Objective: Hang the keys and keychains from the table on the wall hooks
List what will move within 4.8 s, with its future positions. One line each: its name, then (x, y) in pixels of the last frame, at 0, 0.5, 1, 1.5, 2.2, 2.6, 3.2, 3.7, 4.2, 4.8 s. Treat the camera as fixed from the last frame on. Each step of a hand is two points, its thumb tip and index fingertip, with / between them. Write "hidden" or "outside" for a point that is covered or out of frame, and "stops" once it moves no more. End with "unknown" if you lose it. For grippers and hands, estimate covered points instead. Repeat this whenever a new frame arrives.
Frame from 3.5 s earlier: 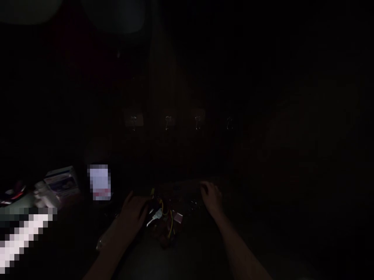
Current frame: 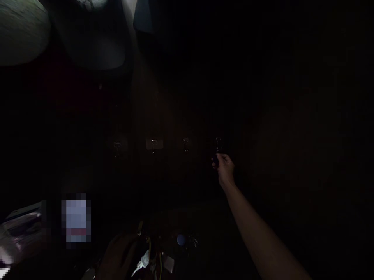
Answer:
small dark key on ring: (216, 161) (220, 155) (220, 155) (220, 155) (220, 155) (220, 155) (220, 155) (220, 155) hidden hidden
keychain with round blue fob: (183, 240) (183, 240) (183, 240) (183, 240) (183, 240) (183, 240) (182, 243) (213, 206) (230, 163) (225, 166)
right hand: (217, 154)/(217, 156) (204, 185)/(205, 183) (197, 222)/(192, 223) (203, 223)/(193, 215) (201, 217)/(194, 211) (187, 234)/(178, 230) (184, 246)/(178, 244) (207, 199)/(206, 203) (227, 156)/(224, 157) (219, 160)/(218, 160)

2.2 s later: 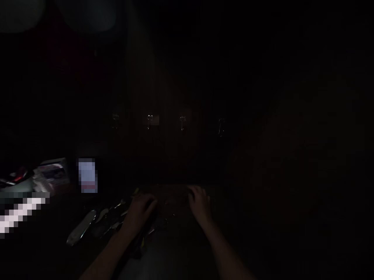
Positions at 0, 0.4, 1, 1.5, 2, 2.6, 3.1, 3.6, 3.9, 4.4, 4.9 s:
keychain with round blue fob: (167, 210) (167, 210) (161, 208) (194, 182) (223, 144) (218, 148) (218, 144) stops
left hand: (156, 201)/(157, 203) (156, 196)/(156, 200) (159, 200)/(160, 205) (161, 201)/(162, 203) (155, 201)/(159, 199) (154, 201)/(158, 200) (156, 204)/(161, 203) (154, 206)/(161, 203) (150, 205)/(156, 201) (141, 199)/(146, 193) (174, 219)/(175, 203)
right hand: (191, 195)/(186, 189) (172, 205)/(164, 199) (164, 211)/(159, 208) (193, 177)/(192, 181) (225, 139)/(222, 140) (218, 143)/(218, 144) (210, 170)/(210, 167) (186, 206)/(180, 206) (175, 221)/(170, 216) (183, 213)/(180, 210) (178, 208)/(176, 207)

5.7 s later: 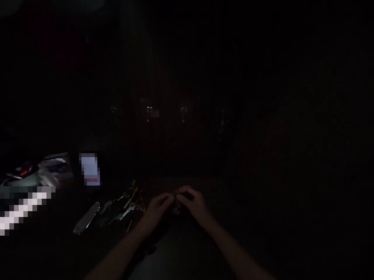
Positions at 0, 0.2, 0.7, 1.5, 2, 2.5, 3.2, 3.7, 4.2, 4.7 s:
keys with dark red charm: (176, 205) (178, 198) (186, 188) (218, 157) (226, 135) (224, 140) (219, 138) stops
left hand: (175, 197)/(178, 203) (172, 194)/(181, 199) (178, 207)/(183, 204) (171, 196)/(175, 194) (168, 193)/(169, 193) (170, 193)/(172, 194) (170, 200)/(176, 195) (170, 206)/(177, 192) (168, 206)/(174, 191) (167, 197)/(169, 197)
right hand: (178, 195)/(177, 196) (182, 190)/(181, 191) (194, 179)/(193, 180) (221, 148)/(220, 151) (230, 122)/(230, 125) (226, 132)/(228, 134) (209, 168)/(211, 164) (193, 186)/(187, 181) (188, 189)/(185, 189) (173, 191)/(174, 191)

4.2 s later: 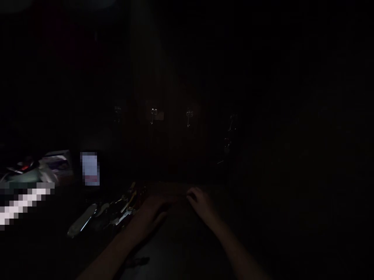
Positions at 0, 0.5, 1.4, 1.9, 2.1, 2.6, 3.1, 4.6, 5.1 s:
keychain with square pink tag: hidden (170, 206) (170, 204) (173, 211) (187, 201) (226, 176) (224, 158) (220, 158) (220, 158)
left hand: (167, 214)/(174, 199) (166, 206)/(169, 205) (164, 199)/(171, 198) (171, 207)/(171, 213) (170, 206)/(171, 213) (172, 205)/(171, 214) (172, 205)/(171, 215) (136, 185)/(139, 182) (144, 195)/(144, 199)
right hand: (188, 197)/(185, 197) (173, 199)/(174, 199) (176, 200)/(172, 200) (181, 191)/(182, 194) (193, 182)/(194, 184) (237, 143)/(237, 145) (237, 131)/(238, 133) (183, 194)/(180, 193) (180, 201)/(175, 201)

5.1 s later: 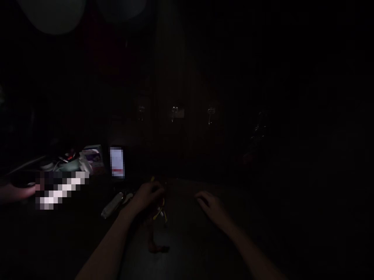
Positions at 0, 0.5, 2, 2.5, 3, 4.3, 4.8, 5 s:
small silver key on ring: hidden hidden hidden hidden hidden (178, 182) (193, 139) (194, 140)
yellow loop keychain: (160, 213) (180, 220) (190, 201) (184, 200) (185, 227) (185, 227) hidden hidden
large silver key with beaded cord: hidden (170, 209) (181, 212) stops
left hand: (164, 189)/(164, 194) (176, 201)/(181, 200) (177, 197)/(179, 195) (173, 191)/(172, 198) (175, 211)/(168, 210) (167, 182)/(170, 177) (149, 192)/(155, 188) (150, 195)/(156, 190)
right hand: (199, 199)/(194, 199) (196, 206)/(185, 197) (205, 201)/(199, 205) (203, 203)/(194, 203) (193, 202)/(191, 199) (187, 173)/(190, 176) (207, 129)/(211, 131) (207, 130)/(210, 133)

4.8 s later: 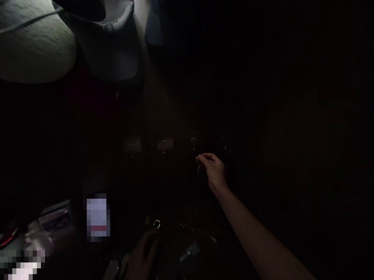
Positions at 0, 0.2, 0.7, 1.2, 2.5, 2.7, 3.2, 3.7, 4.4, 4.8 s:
yellow loop keychain: hidden hidden hidden hidden outside (184, 267) (172, 234) (173, 233) (195, 168) (197, 154)
left hand: (156, 240)/(160, 232) (157, 244)/(161, 233) (158, 245)/(162, 235) (158, 246)/(162, 236) outside/(192, 278) (180, 263)/(182, 254) (167, 237)/(166, 237) (169, 245)/(165, 238) (164, 253)/(167, 241) (165, 254)/(168, 242)
right hand: (199, 156)/(201, 156) (197, 156)/(199, 157) (199, 155)/(201, 156) (196, 160)/(197, 160) (193, 227)/(188, 227) (192, 227)/(187, 228) (180, 235)/(176, 228) (176, 224)/(178, 226) (194, 161)/(195, 163) (196, 146)/(197, 148)

